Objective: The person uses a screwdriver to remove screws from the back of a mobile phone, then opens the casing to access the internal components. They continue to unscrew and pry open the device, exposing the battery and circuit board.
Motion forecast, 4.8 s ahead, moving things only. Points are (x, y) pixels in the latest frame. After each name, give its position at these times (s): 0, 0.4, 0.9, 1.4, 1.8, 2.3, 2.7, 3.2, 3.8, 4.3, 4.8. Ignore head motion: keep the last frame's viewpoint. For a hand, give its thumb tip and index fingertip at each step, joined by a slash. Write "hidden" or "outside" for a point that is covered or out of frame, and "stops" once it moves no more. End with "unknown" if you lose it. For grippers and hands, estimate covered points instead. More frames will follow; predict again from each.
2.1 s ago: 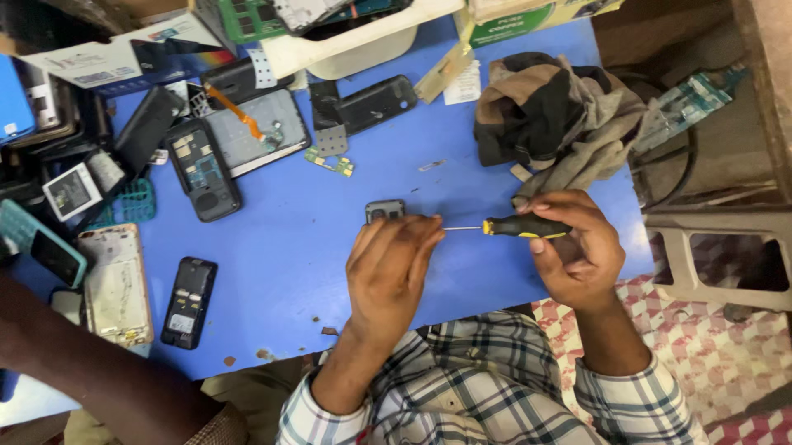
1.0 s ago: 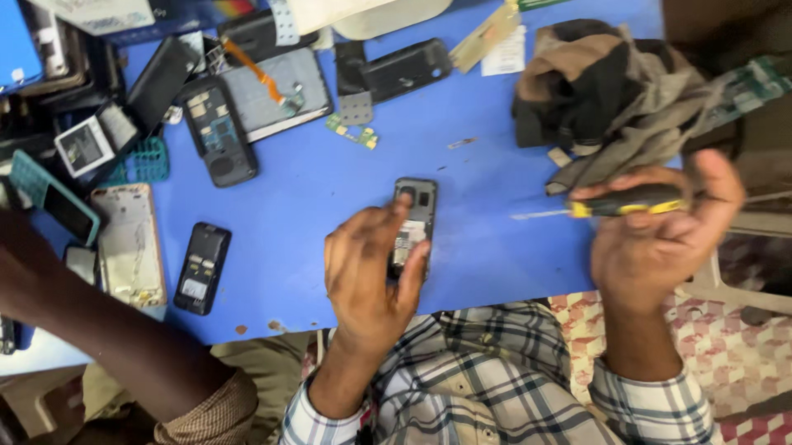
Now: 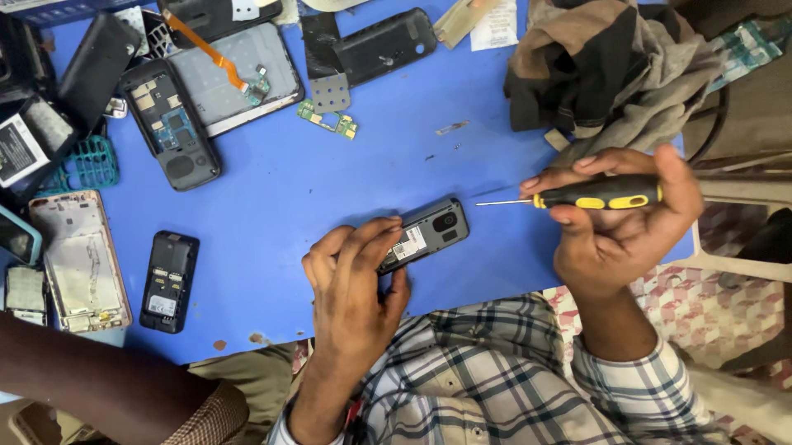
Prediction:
black and yellow screwdriver: (569, 197) (569, 202) (558, 214) (518, 290) (517, 290) (505, 280) (586, 250) (583, 181) (533, 199) (522, 199) (519, 200)
black and grey keypad phone: (415, 239) (417, 242) (424, 236) (436, 236) (438, 235) (439, 237) (437, 239) (406, 233) (409, 233) (443, 247) (454, 260)
left hand: (400, 274)/(395, 228) (405, 273)/(398, 227) (419, 282)/(396, 235) (430, 297)/(396, 235) (434, 297)/(403, 239) (433, 296)/(406, 241) (422, 285)/(406, 253) (351, 241)/(353, 232) (359, 247)/(353, 226) (401, 260)/(400, 239) (416, 276)/(417, 259)
right hand: (556, 204)/(661, 160) (551, 212)/(655, 171) (537, 237)/(630, 185) (514, 308)/(563, 289) (507, 305)/(561, 297) (493, 308)/(531, 276) (572, 261)/(659, 227) (578, 180)/(632, 172) (528, 205)/(556, 197) (517, 215)/(536, 192) (472, 296)/(481, 246)

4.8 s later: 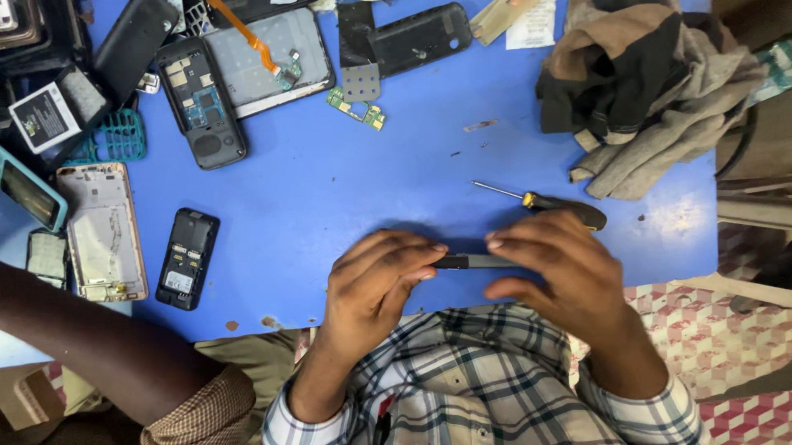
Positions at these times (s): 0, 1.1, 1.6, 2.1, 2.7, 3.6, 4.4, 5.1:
black and grey keypad phone: (468, 257) (455, 261) (461, 262) (475, 273) (480, 274) hidden hidden hidden
left hand: (430, 268)/(433, 251) (447, 279)/(447, 266) (448, 275)/(441, 239) (467, 309)/(448, 242) (457, 304)/(458, 247) (516, 385)/(511, 357) (484, 343)/(465, 281) (485, 339)/(464, 272)
right hand: (484, 293)/(498, 244) (446, 290)/(458, 262) (469, 271)/(474, 246) (488, 264)/(493, 241) (532, 255)/(515, 231) (546, 322)/(546, 295) (475, 289)/(487, 272) (474, 259)/(483, 240)

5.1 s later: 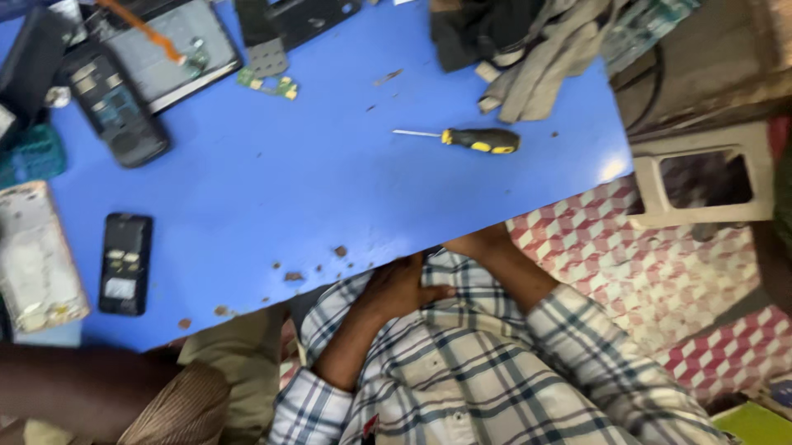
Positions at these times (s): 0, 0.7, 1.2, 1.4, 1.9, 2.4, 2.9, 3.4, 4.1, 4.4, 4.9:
black and grey keypad phone: hidden hidden hidden hidden hidden hidden hidden (360, 269) (320, 209) (321, 202) (332, 195)
left hand: (454, 291)/(423, 234) (392, 235)/(365, 197) (379, 220)/(360, 190) (378, 217)/(363, 190) (389, 232)/(383, 211) (392, 243)/(392, 232) (505, 373)/(489, 283) (391, 281)/(339, 234) (360, 212)/(316, 166) (357, 212)/(313, 168) (366, 217)/(321, 177)
right hand: (424, 215)/(430, 196) (447, 242)/(455, 222) (434, 209)/(440, 192) (441, 229)/(442, 212) (441, 254)/(451, 211) (458, 266)/(407, 249) (503, 331)/(486, 313) (485, 259)/(483, 229) (431, 207)/(434, 190) (432, 187)/(435, 169) (418, 177)/(422, 155)

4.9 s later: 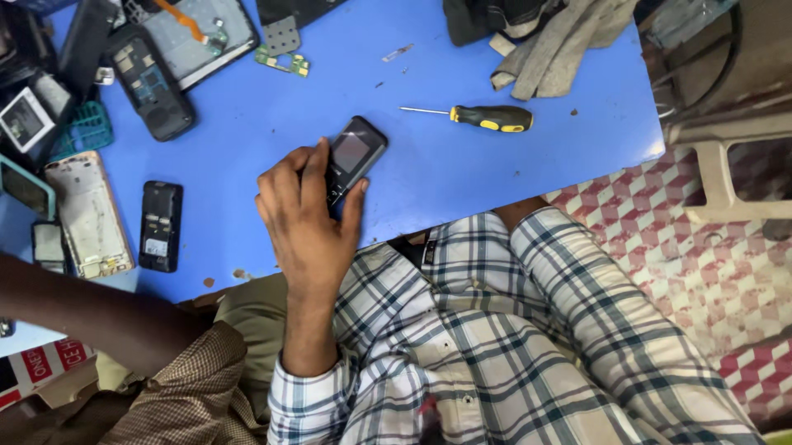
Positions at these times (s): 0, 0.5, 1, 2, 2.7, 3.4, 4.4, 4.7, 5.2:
left hand: (365, 184)/(322, 140) (364, 191)/(329, 135) (360, 195)/(322, 142) (395, 218)/(370, 201) (370, 220)/(361, 210) (331, 201)/(323, 190) (343, 199)/(337, 187) (356, 200)/(351, 188) (348, 194)/(343, 182)
right hand: (434, 153)/(441, 132) (435, 156)/(440, 131) (451, 227)/(460, 194) unknown

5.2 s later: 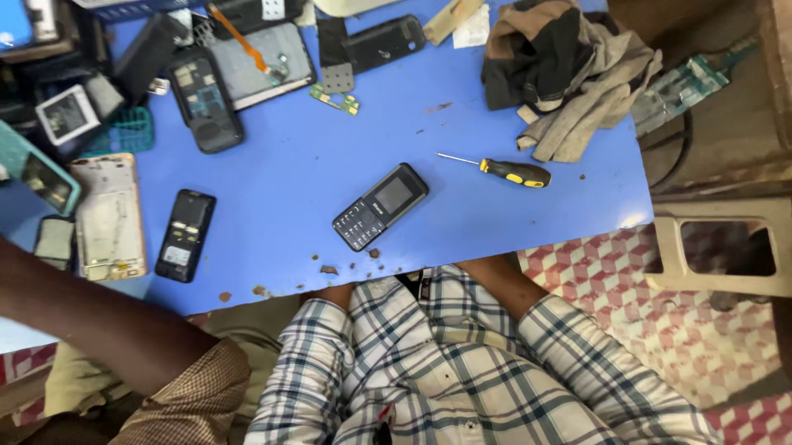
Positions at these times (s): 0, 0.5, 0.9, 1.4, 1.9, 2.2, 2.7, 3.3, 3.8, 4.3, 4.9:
black and yellow screwdriver: (494, 167) (494, 167) (494, 167) (494, 167) (494, 167) (494, 167) (494, 167) (484, 171) (526, 181) (591, 176) (530, 127)
black and grey keypad phone: (380, 206) (380, 206) (380, 206) (380, 206) (380, 206) (380, 206) (380, 206) (371, 212) (386, 210) (391, 212) (396, 221)
left hand: (365, 232)/(360, 220) (373, 257)/(369, 245) (387, 251)/(381, 237) (362, 232)/(355, 217) (359, 230)/(353, 216) (364, 239)/(360, 225) (435, 337)/(428, 305) (395, 225)/(366, 175) (402, 221)/(375, 167) (402, 218)/(373, 168) (407, 227)/(383, 172)
right hand: (432, 228)/(436, 212) (441, 231)/(447, 209) (447, 277)/(467, 229) (427, 229)/(439, 198) (434, 226)/(441, 200) (441, 257)/(446, 231) (505, 323)/(496, 287) (486, 194)/(482, 155) (535, 200)/(513, 173) (583, 205)/(578, 158) (502, 130)/(572, 75)

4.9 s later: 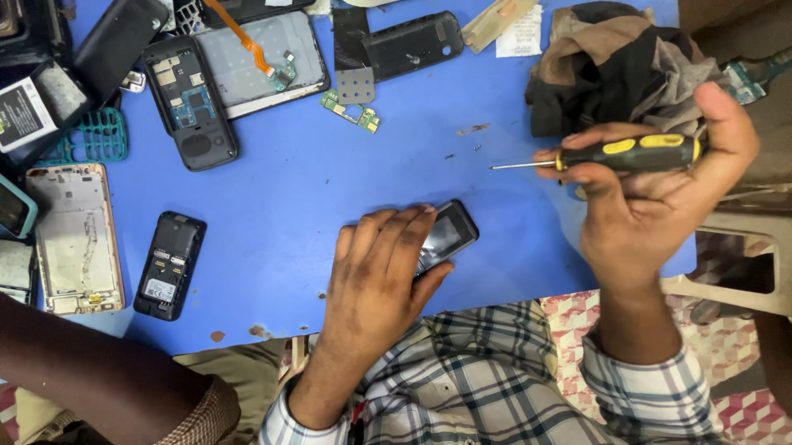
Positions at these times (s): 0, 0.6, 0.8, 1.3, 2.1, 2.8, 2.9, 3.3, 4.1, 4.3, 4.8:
black and yellow screwdriver: (594, 157) (598, 159) (599, 159) (559, 157) (542, 149) (591, 178) (601, 186) (598, 191) (589, 194) stops
black and grey keypad phone: (423, 245) (425, 257) (402, 255) (386, 235) (400, 256) (424, 247) (433, 244) (451, 246) stops
left hand: (450, 269)/(427, 211) (450, 275)/(427, 226) (413, 282)/(377, 214) (390, 234)/(377, 201) (400, 243)/(383, 199) (432, 229)/(400, 186) (446, 229)/(410, 184) (481, 233)/(460, 177) (508, 213)/(503, 198) stops
right hand: (579, 173)/(679, 118) (569, 174)/(699, 136) (576, 171)/(699, 137) (552, 168)/(651, 124) (534, 154)/(601, 118) (583, 184)/(671, 154) (595, 192)/(688, 161) (609, 197)/(695, 156) (602, 193)/(676, 144) stops

